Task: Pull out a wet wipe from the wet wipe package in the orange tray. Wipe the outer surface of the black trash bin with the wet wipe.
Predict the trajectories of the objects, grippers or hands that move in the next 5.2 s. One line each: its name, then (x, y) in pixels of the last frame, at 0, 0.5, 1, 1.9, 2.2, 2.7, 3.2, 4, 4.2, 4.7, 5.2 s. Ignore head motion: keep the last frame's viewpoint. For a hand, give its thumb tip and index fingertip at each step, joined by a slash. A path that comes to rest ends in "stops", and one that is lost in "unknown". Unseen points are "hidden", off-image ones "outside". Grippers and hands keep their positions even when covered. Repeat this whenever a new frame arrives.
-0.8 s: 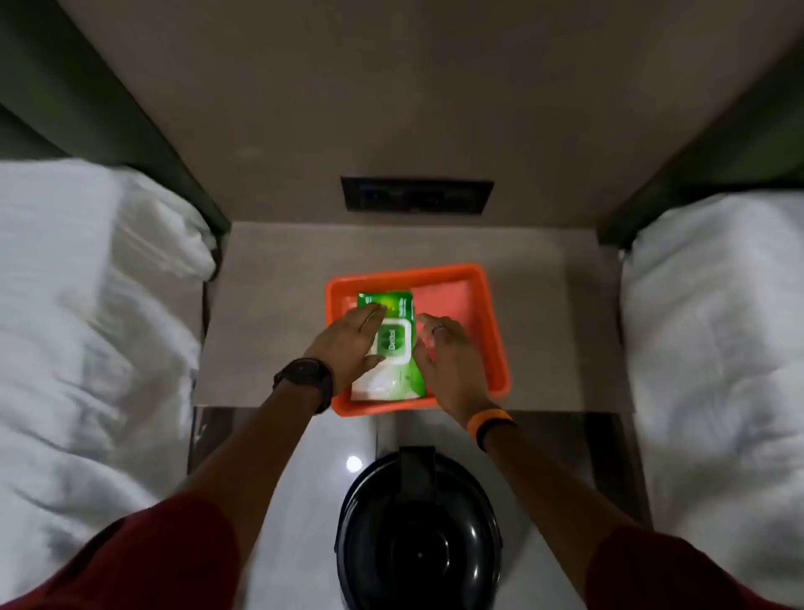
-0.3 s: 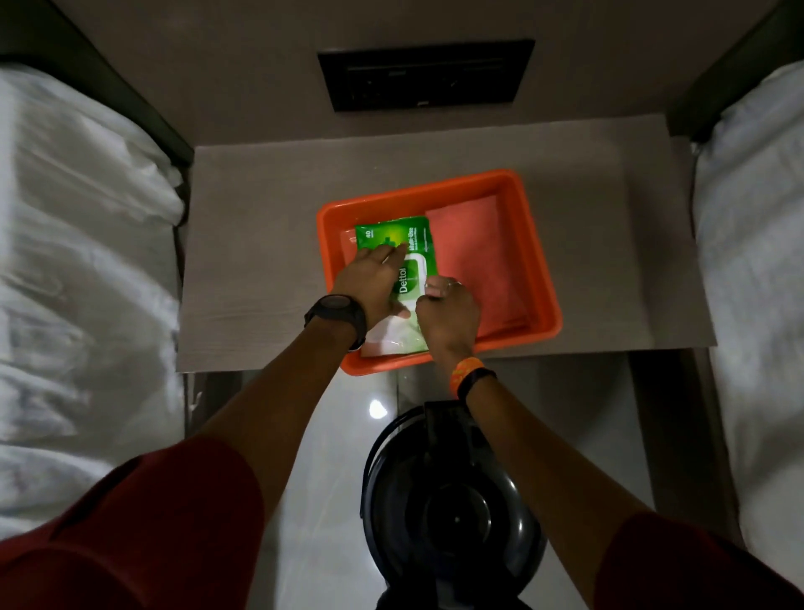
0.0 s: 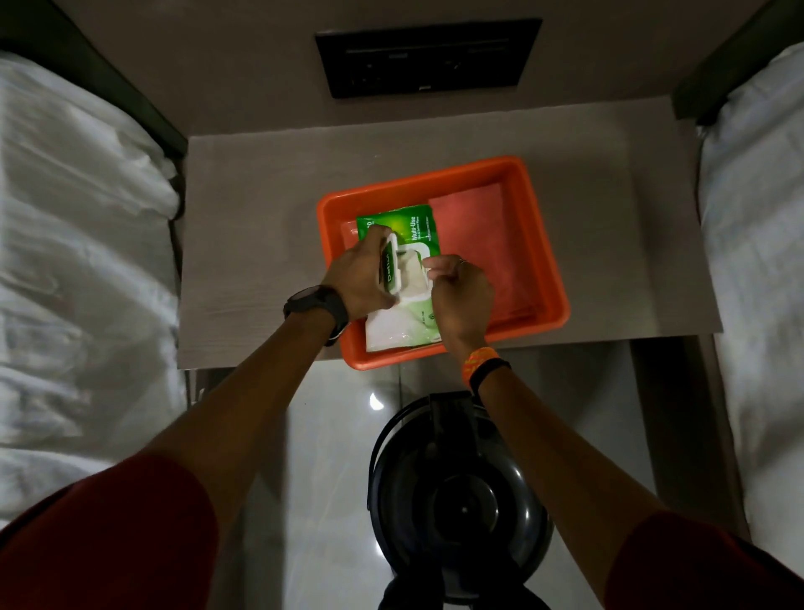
black pedal trash bin: (460, 494) (460, 494) (460, 494) (469, 509) (495, 515) (501, 494) (495, 500) (499, 511) (495, 525) (496, 524) (494, 502)
white wet wipe: hidden hidden (477, 304) (604, 500) (586, 493) (526, 492) (541, 436) (530, 513) (565, 481) (553, 474) (565, 485)
left hand: (398, 303)/(389, 237) (390, 304)/(381, 236) (396, 315)/(408, 280) (541, 522)/(548, 485) (523, 546)/(545, 515) (474, 536)/(496, 508) (483, 561)/(500, 525) (490, 554)/(511, 525) (490, 543)/(509, 516) (504, 496)/(504, 462) (503, 456)/(500, 438)
right hand: (445, 283)/(424, 265) (408, 273)/(409, 254) (494, 300)/(504, 290) (613, 500)/(614, 494) (593, 505)/(590, 493) (516, 516)/(526, 474) (532, 451)/(526, 426) (516, 549)/(509, 505) (552, 501)/(552, 469) (560, 491)/(554, 462) (559, 501)/(561, 468)

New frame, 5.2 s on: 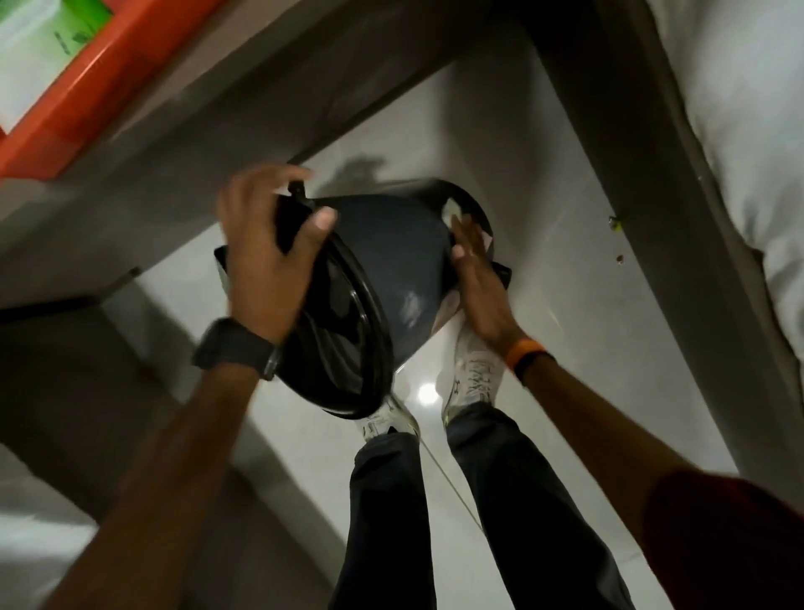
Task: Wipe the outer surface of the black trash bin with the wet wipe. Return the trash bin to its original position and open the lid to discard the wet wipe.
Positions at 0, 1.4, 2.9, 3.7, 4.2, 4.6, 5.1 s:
black pedal trash bin: (368, 287) (379, 271) (358, 295) (412, 303) (397, 302) (374, 245) (372, 262)
white wet wipe: (462, 224) (464, 201) (430, 258) hidden hidden hidden hidden
left hand: (333, 217)/(321, 196) (431, 243)/(393, 279) (390, 154)/(353, 204) (501, 321)/(496, 273) (409, 343)/(322, 273) (348, 275)/(318, 168) (330, 290)/(267, 203)
right hand: (456, 244)/(456, 208) (466, 218)/(457, 206) (442, 300)/(447, 258) (517, 293)/(507, 299) (471, 223)/(477, 240) (496, 278)/(484, 275) (496, 251)/(497, 245)

